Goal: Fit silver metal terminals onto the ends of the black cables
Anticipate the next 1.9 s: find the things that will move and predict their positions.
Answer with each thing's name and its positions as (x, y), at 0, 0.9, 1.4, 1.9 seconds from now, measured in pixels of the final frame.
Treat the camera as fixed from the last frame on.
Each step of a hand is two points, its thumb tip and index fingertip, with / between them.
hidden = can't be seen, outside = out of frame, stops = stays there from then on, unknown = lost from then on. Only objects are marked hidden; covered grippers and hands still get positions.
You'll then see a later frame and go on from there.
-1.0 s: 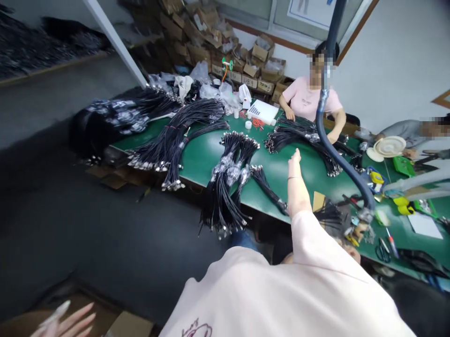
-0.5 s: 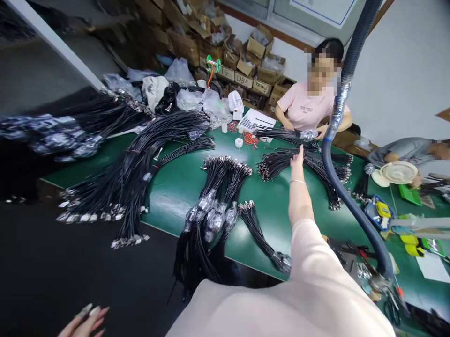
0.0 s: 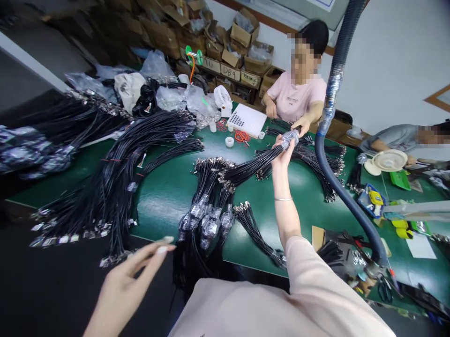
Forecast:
left hand: (181, 256)/(183, 249) outside unknown

